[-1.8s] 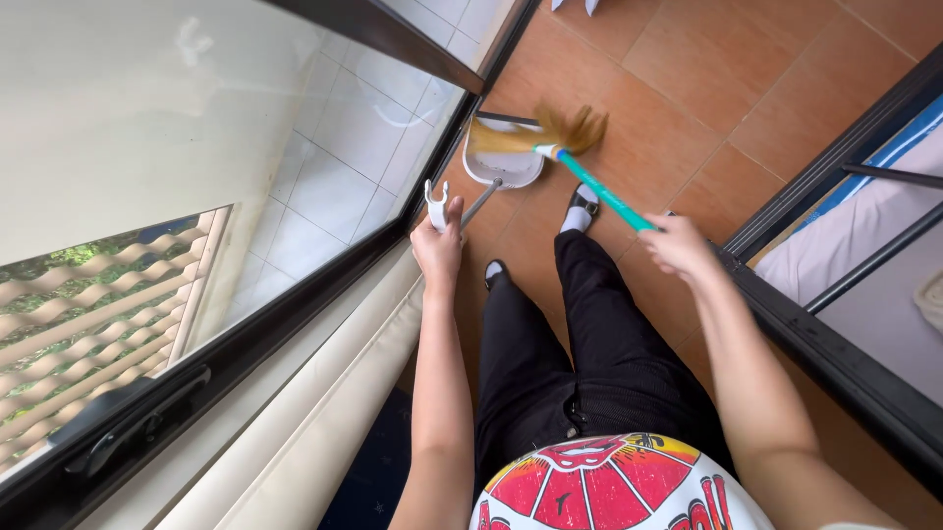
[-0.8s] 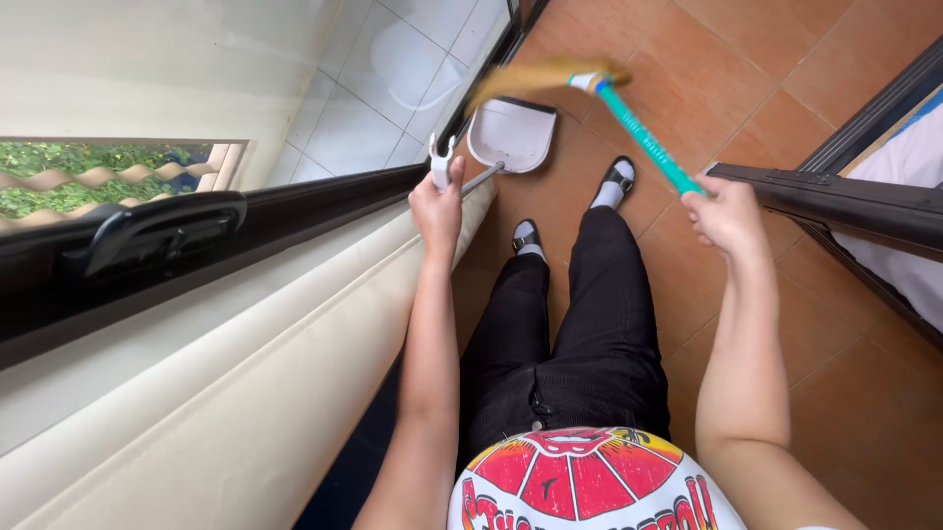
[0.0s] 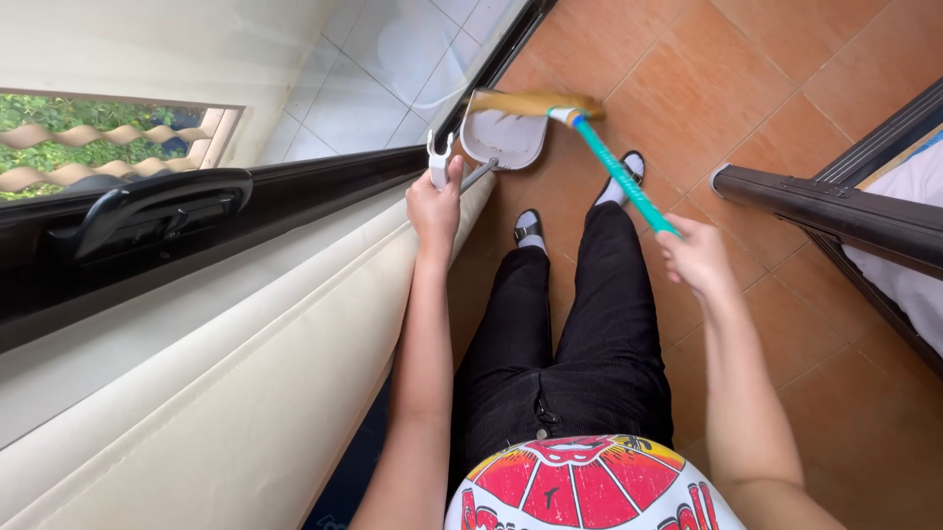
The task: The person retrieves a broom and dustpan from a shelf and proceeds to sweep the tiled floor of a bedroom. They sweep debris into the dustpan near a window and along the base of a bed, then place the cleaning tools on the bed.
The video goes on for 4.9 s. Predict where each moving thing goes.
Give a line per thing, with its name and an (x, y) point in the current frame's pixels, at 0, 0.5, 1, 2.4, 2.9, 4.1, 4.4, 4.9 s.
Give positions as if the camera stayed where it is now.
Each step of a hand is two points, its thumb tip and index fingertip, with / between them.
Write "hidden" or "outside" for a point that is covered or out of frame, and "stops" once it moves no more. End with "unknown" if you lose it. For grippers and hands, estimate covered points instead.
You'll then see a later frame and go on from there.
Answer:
straw broom with teal handle: (578, 121) (581, 109) (674, 120) (769, 185) (624, 277) (508, 402) (466, 364) (477, 444)
white long-handled dustpan: (502, 141) (503, 138) (524, 152) (603, 270) (565, 305) (461, 477) (449, 513) outside
left hand: (459, 155)/(454, 179) (461, 160)/(456, 184) (513, 192)/(499, 200) (593, 312)/(576, 307) (551, 326)/(541, 331) (459, 505)/(463, 495) outside outside
right hand: (658, 231)/(659, 213) (602, 186)/(597, 188) (723, 268)/(732, 248) (777, 268)/(778, 270) (704, 325)/(696, 325) (612, 438)/(607, 418) (550, 397)/(548, 381) (537, 445)/(537, 438)

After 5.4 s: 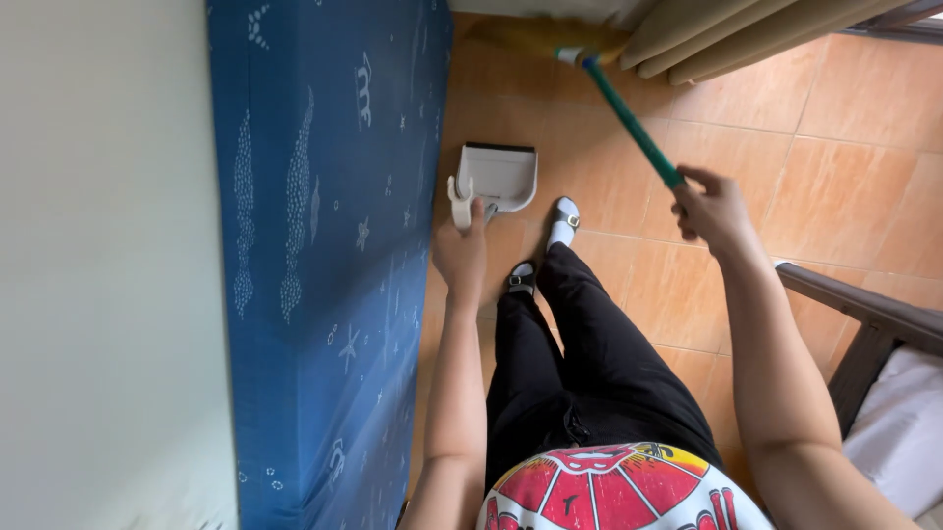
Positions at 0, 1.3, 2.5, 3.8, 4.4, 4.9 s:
straw broom with teal handle: (589, 63) (520, 187) outside outside outside outside
white long-handled dustpan: (497, 180) (487, 202) (717, 196) outside outside outside
left hand: (478, 200)/(477, 212) (487, 203)/(485, 215) (924, 292)/(877, 288) outside outside outside
right hand: (673, 183)/(674, 169) (577, 228)/(574, 223) outside outside outside outside

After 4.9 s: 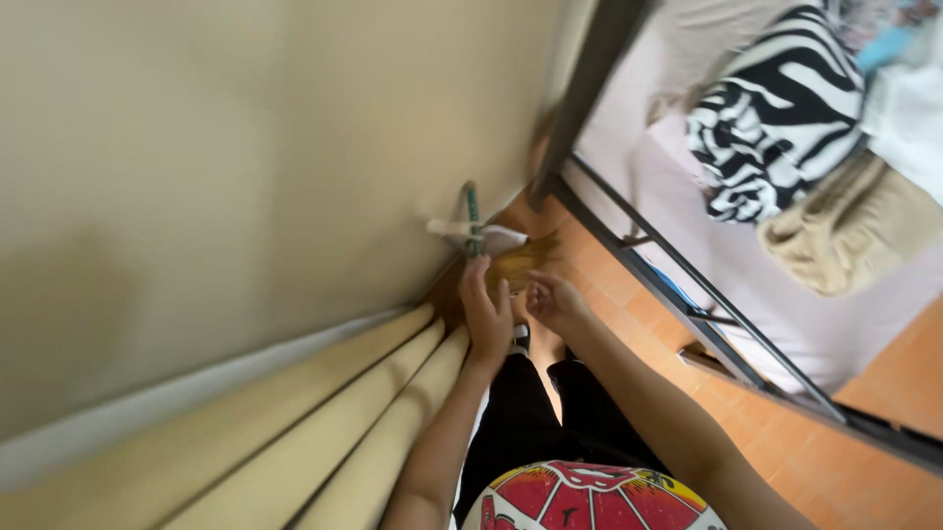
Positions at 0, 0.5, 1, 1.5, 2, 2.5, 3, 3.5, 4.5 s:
left hand: (504, 281)/(488, 258) (777, 366)/(772, 357) outside outside outside outside outside outside outside
right hand: (534, 272)/(535, 278) (811, 402)/(803, 387) outside outside outside outside outside outside outside

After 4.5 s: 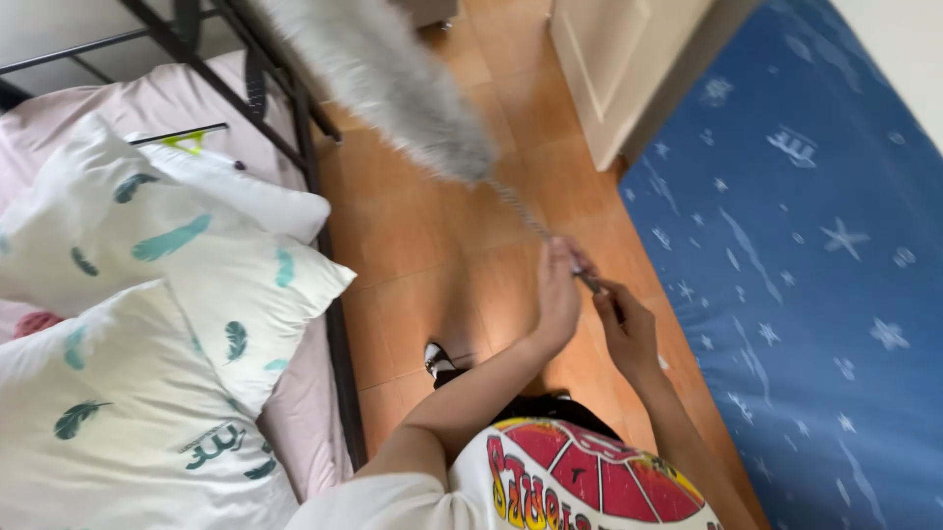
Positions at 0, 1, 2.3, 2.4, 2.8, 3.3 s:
fluffy gray duster: (464, 155) outside outside outside outside outside
left hand: (550, 244)/(571, 255) outside outside outside outside outside
right hand: (594, 298)/(594, 293) outside outside outside outside outside

